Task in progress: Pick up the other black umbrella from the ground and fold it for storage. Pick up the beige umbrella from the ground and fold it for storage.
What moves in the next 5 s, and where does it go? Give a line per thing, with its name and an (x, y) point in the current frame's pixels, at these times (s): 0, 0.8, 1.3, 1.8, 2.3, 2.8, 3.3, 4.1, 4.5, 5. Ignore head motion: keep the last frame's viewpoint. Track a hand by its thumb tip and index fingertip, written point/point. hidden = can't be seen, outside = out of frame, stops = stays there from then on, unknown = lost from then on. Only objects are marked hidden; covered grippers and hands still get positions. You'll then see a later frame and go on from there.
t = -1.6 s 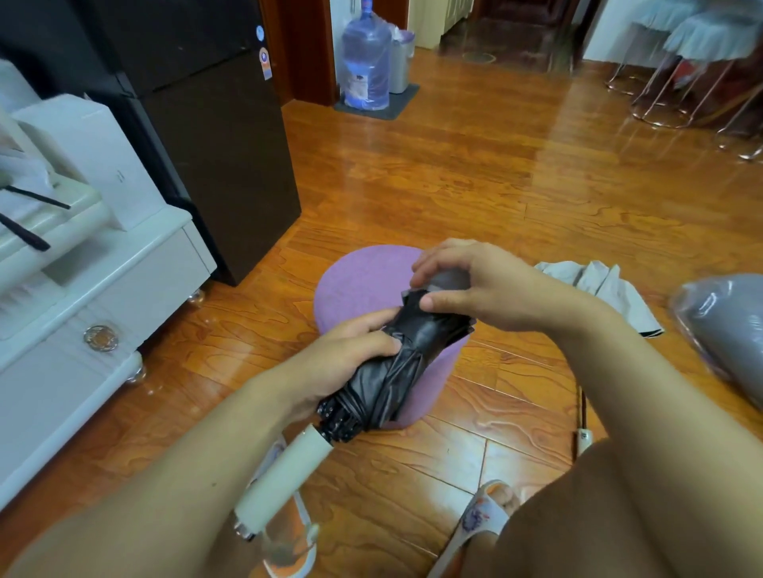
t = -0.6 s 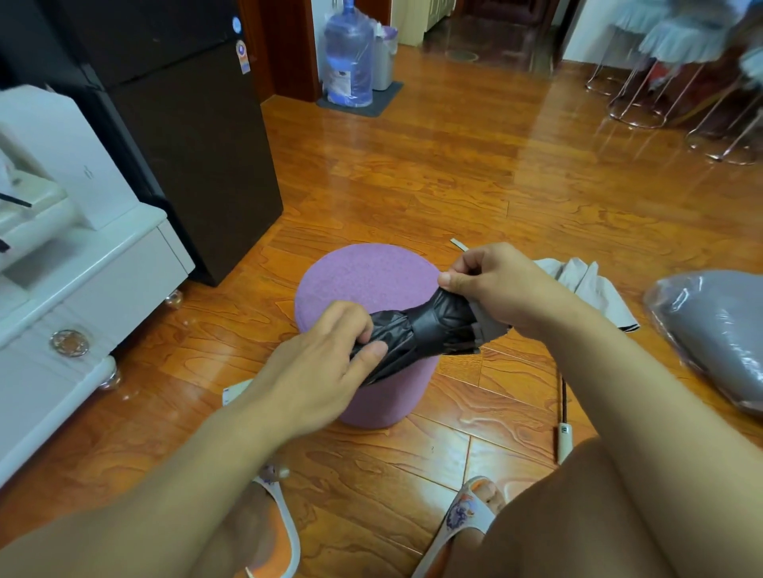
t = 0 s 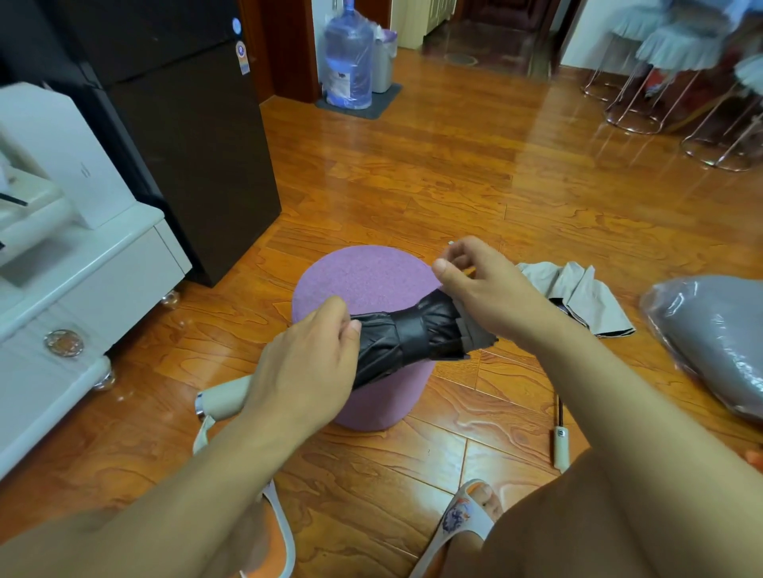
black folding umbrella with cream handle: (370, 348) (378, 344) (379, 359) (380, 373) (379, 358) (292, 284) outside outside outside outside
left hand: (354, 318)/(338, 338) (371, 328)/(358, 338) (357, 327)/(348, 330) (393, 375)/(388, 357) (380, 358)/(388, 333) (281, 279)/(291, 275) (36, 211)/(74, 212) outside outside outside
right hand: (432, 265)/(437, 277) (430, 318)/(441, 318) (420, 302)/(439, 310) (421, 305)/(432, 304) (434, 303)/(441, 313) (322, 309)/(333, 285) (93, 329)/(128, 338) outside outside outside

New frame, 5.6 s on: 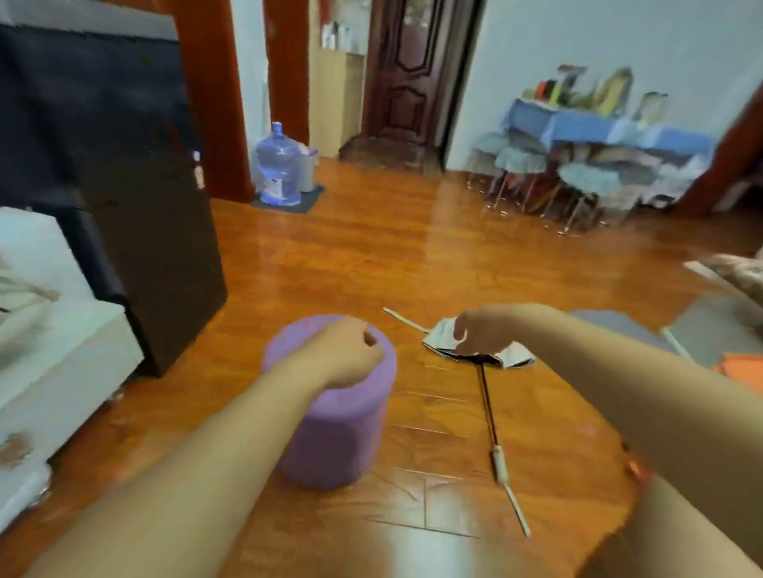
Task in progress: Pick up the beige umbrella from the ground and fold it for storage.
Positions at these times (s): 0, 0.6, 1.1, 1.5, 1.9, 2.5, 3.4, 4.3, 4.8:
beige folding umbrella with black lining: (480, 354) (480, 354) (484, 352) (516, 472) (501, 524) (496, 511) (483, 525) (507, 515) (475, 518)
left hand: (374, 349)/(373, 359) (460, 430)/(463, 434) (449, 434)/(453, 436) (527, 425)/(528, 413) (567, 445)/(571, 437) (634, 343)/(639, 345) (472, 515)/(467, 459) (511, 495)/(500, 475) (470, 490)/(466, 465)
right hand: (461, 351)/(466, 344) (532, 472)/(536, 475) (529, 420)/(535, 428) (628, 344)/(648, 352) (607, 369)/(632, 381) (604, 342)/(584, 357) (526, 412)/(515, 428) (612, 361)/(604, 381) (572, 443)/(584, 458)

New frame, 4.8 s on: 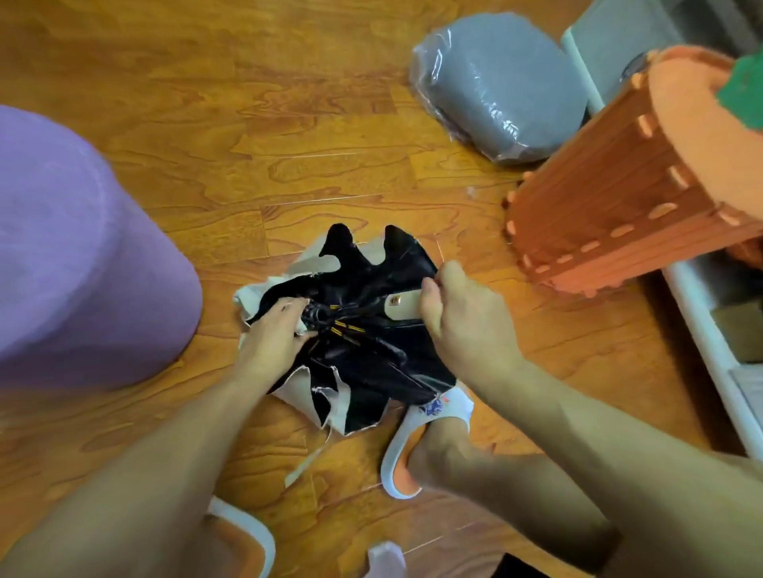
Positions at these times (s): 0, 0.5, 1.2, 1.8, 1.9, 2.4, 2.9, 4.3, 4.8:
beige folding umbrella with black lining: (346, 328) (295, 308) (264, 303) (367, 305) (372, 310) hidden outside outside outside
left hand: (316, 335)/(309, 303) (285, 314)/(270, 287) (261, 314)/(254, 293) (299, 300)/(307, 267) (271, 291)/(297, 261) unknown
right hand: (430, 280)/(447, 296) (294, 212)/(314, 219) (233, 265)/(242, 264) (475, 172)/(479, 212) (510, 135)/(512, 186) unknown

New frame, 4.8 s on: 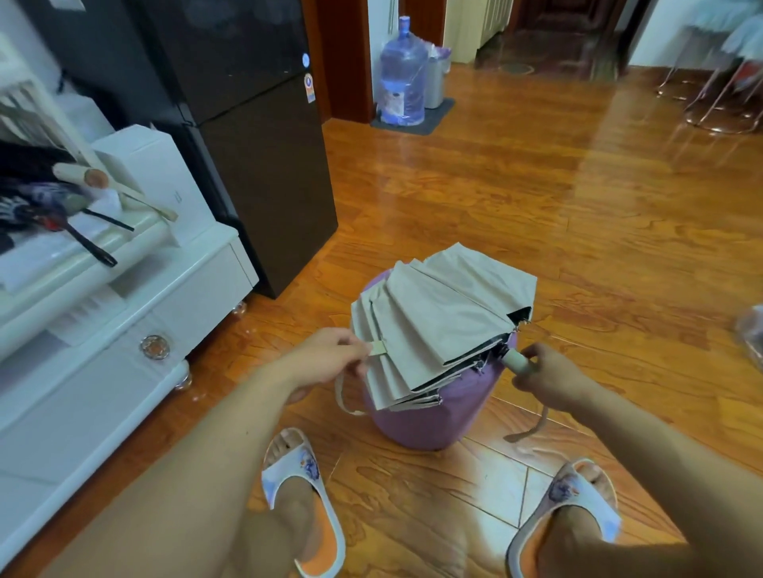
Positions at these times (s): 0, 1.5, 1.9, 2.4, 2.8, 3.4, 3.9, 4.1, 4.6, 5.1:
beige folding umbrella with black lining: (439, 324) (425, 333) (424, 343) (431, 331) (430, 332) (432, 337) (444, 328) (443, 355) (443, 364) (435, 365)
left hand: (373, 342)/(368, 358) (379, 331)/(380, 347) (397, 327)/(398, 340) (408, 308)/(404, 329) (404, 314)/(399, 337) (412, 317)/(408, 335) (386, 340)/(382, 316) (404, 352)/(404, 321) (405, 375)/(416, 326) (405, 374)/(393, 331)
right hand: (517, 383)/(521, 360) (478, 376)/(500, 377) (486, 373)/(494, 398) (500, 346)/(495, 370) (505, 356)/(497, 371) (507, 353)/(513, 370) (524, 341)/(535, 366) (524, 339)/(532, 368) (512, 348)/(522, 360) (447, 362)/(451, 336)

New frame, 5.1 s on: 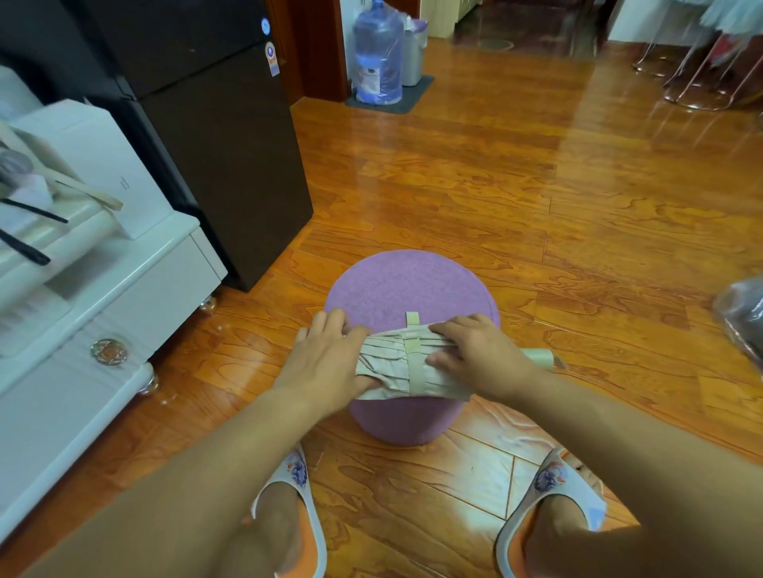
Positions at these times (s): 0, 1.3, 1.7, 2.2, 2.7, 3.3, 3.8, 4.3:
beige folding umbrella with black lining: (415, 362) (414, 339) (412, 345) (409, 342) (408, 340) (410, 339) (411, 343) (403, 335)
left hand: (382, 375)/(368, 328) (362, 363)/(361, 335) (363, 339)/(348, 317) (368, 332)/(342, 302) (353, 308)/(350, 305) (346, 302)/(343, 306) (353, 310)/(356, 308) (350, 292)/(359, 289)
right hand: (428, 359)/(432, 330) (464, 346)/(432, 307) (431, 344)/(434, 321) (444, 329)/(430, 317) (435, 320)/(430, 315) (467, 316)/(452, 302) (452, 316)/(451, 311) (412, 323)/(429, 304)

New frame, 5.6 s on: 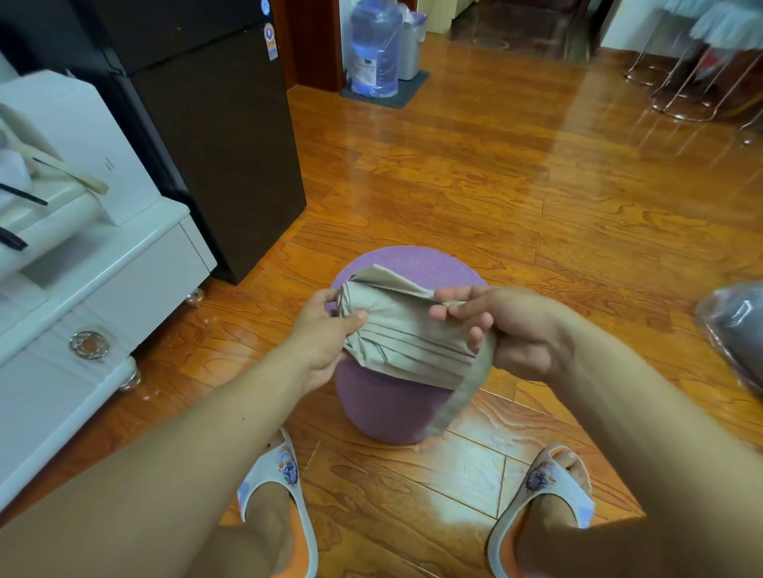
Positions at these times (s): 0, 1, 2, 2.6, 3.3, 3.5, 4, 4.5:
beige folding umbrella with black lining: (417, 334) (426, 310) (427, 324) (433, 327) stops
left hand: (366, 317)/(354, 295) (356, 251)/(359, 260) (365, 281)/(380, 257) (382, 286)/(391, 253) (389, 313)/(387, 285) (385, 367)/(359, 307) (396, 348)/(399, 334) (389, 368)/(400, 355)
right hand: (451, 313)/(439, 299) (494, 201)/(485, 196) (484, 273)/(487, 302) (507, 245)/(516, 232) (463, 294)/(459, 299) (464, 329)/(460, 335) (458, 345)/(450, 346) (455, 345)/(450, 343)

